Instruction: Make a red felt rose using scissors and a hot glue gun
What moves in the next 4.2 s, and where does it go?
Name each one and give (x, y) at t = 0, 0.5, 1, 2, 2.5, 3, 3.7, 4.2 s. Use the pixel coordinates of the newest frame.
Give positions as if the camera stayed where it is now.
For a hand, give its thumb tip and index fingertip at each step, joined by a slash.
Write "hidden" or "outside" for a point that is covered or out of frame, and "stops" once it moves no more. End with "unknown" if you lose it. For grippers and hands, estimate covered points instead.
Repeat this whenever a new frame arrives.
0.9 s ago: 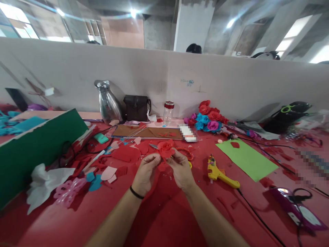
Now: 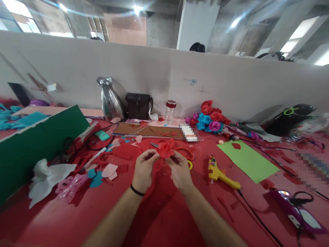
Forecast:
left hand: (161, 155)/(158, 153) (164, 157)/(163, 153) (161, 156)/(163, 154) (160, 153)/(160, 147) (160, 155)/(163, 152) (162, 155)/(161, 152) (164, 156)/(165, 153) (145, 143)/(160, 146)

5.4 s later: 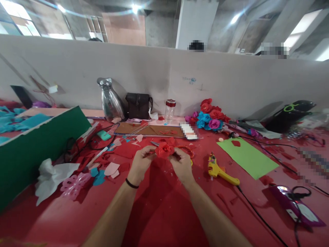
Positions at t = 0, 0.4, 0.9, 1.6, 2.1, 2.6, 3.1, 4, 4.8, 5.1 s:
red felt rose: (165, 150) (163, 150) (166, 156) (169, 159) (162, 145) (159, 142) (160, 143) (166, 145) stops
yellow hot glue gun: (218, 171) (218, 171) (218, 171) (218, 171) (218, 171) (218, 171) (218, 167) (184, 161) (188, 162) (203, 157)
left hand: (160, 152)/(160, 152) (163, 155)/(163, 152) (166, 159)/(166, 159) (167, 160)/(167, 157) (164, 153)/(158, 153) (160, 152)/(158, 150) (158, 151)/(156, 149) (164, 154)/(162, 153) stops
right hand: (167, 155)/(165, 153) (165, 156)/(163, 155) (174, 149)/(171, 147) (175, 149)/(173, 152) (169, 151)/(167, 150) (206, 156)/(203, 160) (219, 170)/(216, 165) (179, 165)/(182, 166) (185, 163)/(188, 166) (197, 156)/(200, 159)

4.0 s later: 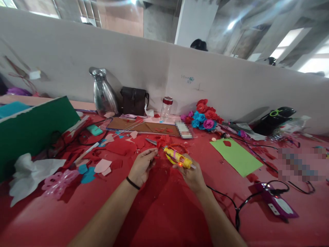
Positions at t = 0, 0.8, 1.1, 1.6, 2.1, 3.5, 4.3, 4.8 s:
red felt rose: (162, 143) (161, 142) (161, 142) (164, 140) (167, 143) (152, 136) (167, 142) (167, 144)
yellow hot glue gun: (180, 158) (184, 160) (198, 155) (210, 165) stops
left hand: (159, 152)/(157, 151) (157, 150)/(155, 150) (157, 151)/(155, 150) (161, 150)/(158, 152) (164, 153)/(161, 154) (151, 145)/(148, 148) (165, 153)/(161, 154) (162, 152)/(161, 150)
right hand: (174, 163)/(177, 164) (180, 161)/(183, 164) (192, 155)/(195, 157) (174, 156)/(170, 154) (167, 151)/(167, 150) (167, 155)/(169, 154) (168, 151)/(167, 153) (169, 151)/(170, 152)

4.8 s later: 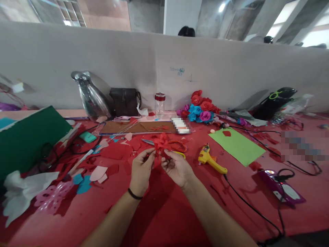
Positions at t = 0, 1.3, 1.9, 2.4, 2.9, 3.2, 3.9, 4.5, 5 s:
red felt rose: (161, 143) (161, 142) (158, 152) (159, 155) (159, 153) (158, 152) (162, 143) (165, 143) (161, 142)
left hand: (156, 152)/(156, 150) (159, 157)/(155, 157) (162, 160)/(158, 153) (162, 159)/(156, 155) (160, 159)/(157, 152) (160, 160)/(156, 153) (163, 159)/(158, 157) (165, 158)/(161, 158) (161, 155)/(157, 155)
right hand: (163, 150)/(165, 151) (165, 156)/(163, 155) (161, 158)/(159, 157) (161, 166)/(163, 163) (165, 163)/(162, 160) (170, 160)/(162, 158) (163, 155)/(163, 154) (166, 153)/(165, 156) (169, 151)/(167, 154)

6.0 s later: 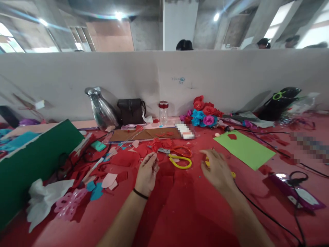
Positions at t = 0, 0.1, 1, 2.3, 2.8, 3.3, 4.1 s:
red felt rose: (156, 146) (157, 146) (166, 148) stops
yellow hot glue gun: (209, 164) (213, 162) (183, 167) (216, 164) (220, 167) stops
left hand: (159, 155)/(155, 156) (159, 155)/(156, 156) (165, 159)/(163, 162) (163, 157)/(161, 158) (163, 158)/(163, 157) (164, 159)/(163, 156) (165, 161)/(162, 160)
right hand: (202, 160)/(198, 154) (215, 168)/(214, 159) (180, 171)/(182, 171) (220, 170)/(220, 166) (157, 157)/(162, 155) (163, 155)/(164, 155) (164, 157)/(163, 157)

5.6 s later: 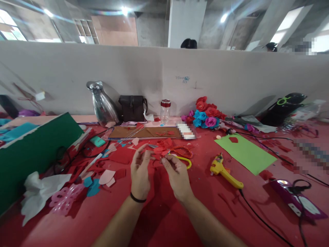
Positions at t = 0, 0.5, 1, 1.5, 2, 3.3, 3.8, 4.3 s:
red felt rose: (163, 148) (167, 159) (167, 160) (165, 149) (163, 148) (158, 150) (156, 155) (161, 151)
left hand: (149, 151)/(149, 148) (161, 165)/(164, 160) (150, 156)/(155, 160) (165, 161)/(163, 156) (164, 159)/(161, 157) (164, 160)/(158, 165) (161, 160)/(160, 162) (161, 160)/(164, 156)
right hand: (163, 159)/(161, 159) (163, 162)/(162, 155) (165, 163)/(163, 154) (165, 158)/(163, 157) (163, 160)/(160, 160) (166, 162)/(162, 157) stops

